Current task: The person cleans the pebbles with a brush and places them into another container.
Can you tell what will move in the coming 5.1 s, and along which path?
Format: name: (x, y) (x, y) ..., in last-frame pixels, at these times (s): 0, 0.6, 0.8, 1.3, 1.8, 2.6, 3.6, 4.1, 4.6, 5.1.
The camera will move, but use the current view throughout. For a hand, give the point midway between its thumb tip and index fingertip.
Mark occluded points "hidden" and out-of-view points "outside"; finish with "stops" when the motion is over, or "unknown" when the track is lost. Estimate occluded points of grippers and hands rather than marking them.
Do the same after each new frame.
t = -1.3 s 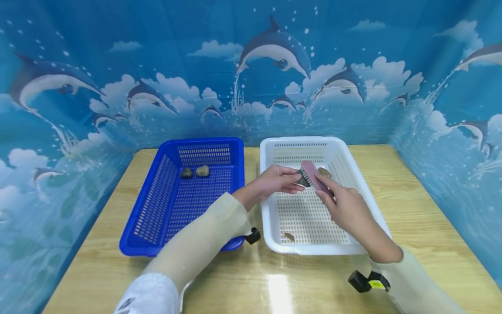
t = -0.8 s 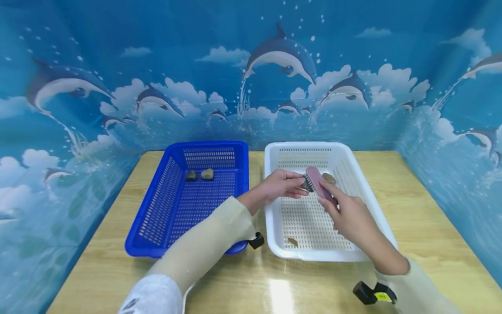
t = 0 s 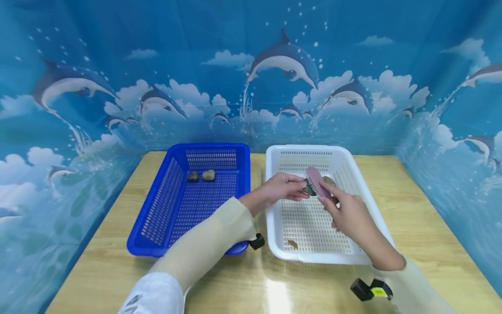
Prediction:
dark gray flat round pebble: (311, 188) (310, 186) (308, 186) (307, 184) (307, 181) (305, 181) hidden (306, 178) stops
left hand: (308, 185) (307, 183) (306, 182) (305, 181) (304, 179) (304, 179) (301, 176) stops
right hand: (320, 188) (320, 189) (318, 190) (316, 185) (320, 186) (317, 188) (314, 190) (327, 187) (322, 192) (330, 189)

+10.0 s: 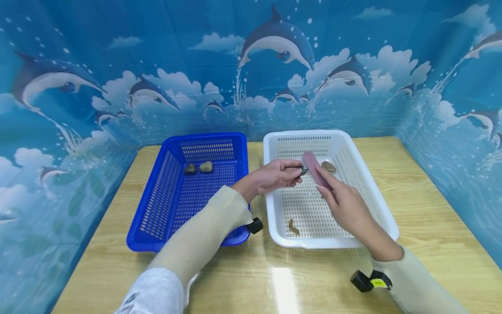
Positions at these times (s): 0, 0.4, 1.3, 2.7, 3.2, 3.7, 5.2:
dark gray flat round pebble: (303, 170) (302, 172) (297, 220) (306, 193) (305, 179) (300, 178) (300, 174)
left hand: (303, 168) (306, 168) (309, 182) (310, 197) (308, 176) (303, 173) (300, 170)

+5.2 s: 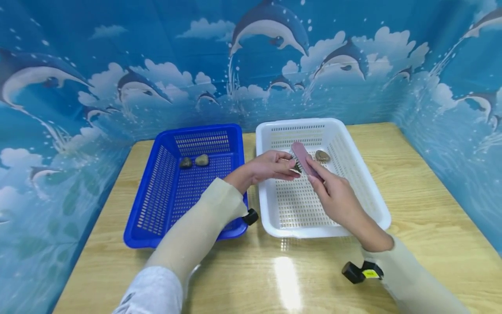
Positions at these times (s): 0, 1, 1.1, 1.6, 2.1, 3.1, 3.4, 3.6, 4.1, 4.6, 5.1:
dark gray flat round pebble: (296, 166) (294, 165) (295, 167) (294, 164) (292, 160) (292, 164) (293, 164) (293, 162) (286, 150) (285, 149) (286, 144)
left hand: (297, 161) (297, 158) (297, 158) (296, 157) (293, 154) (295, 156) (296, 160) (295, 158) (287, 146) (287, 145) (284, 139)

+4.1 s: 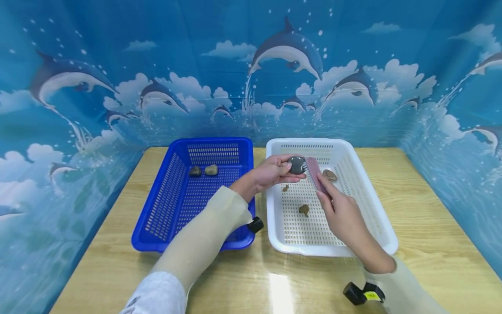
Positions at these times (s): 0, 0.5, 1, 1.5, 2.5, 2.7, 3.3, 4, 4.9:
dark gray flat round pebble: (297, 165) (296, 164) (298, 159) (291, 163) (293, 168) (292, 165) (290, 175) (292, 173) (227, 151)
left hand: (297, 160) (298, 159) (295, 153) (291, 156) (295, 167) (293, 162) (292, 166) (290, 165) (224, 146)
right hand: (318, 182) (318, 187) (321, 189) (319, 189) (318, 190) (318, 190) stops

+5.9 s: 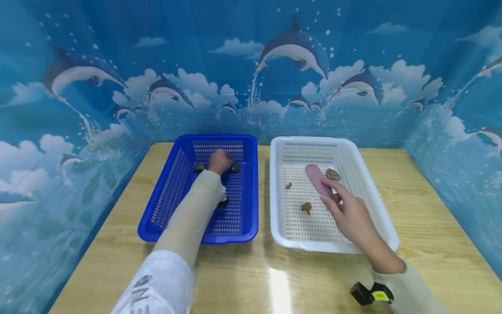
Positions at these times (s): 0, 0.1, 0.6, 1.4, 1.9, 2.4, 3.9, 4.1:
pink scrubbing brush: (318, 181) (317, 181) (322, 179) (331, 172) (334, 175) (332, 177) (325, 173) (327, 171)
left hand: (230, 161) (232, 160) (244, 146) (316, 159) (321, 171) (321, 183) (324, 168) (321, 164)
right hand: (322, 188) (322, 188) (326, 186) (337, 178) (339, 181) (337, 184) (331, 179) (331, 177)

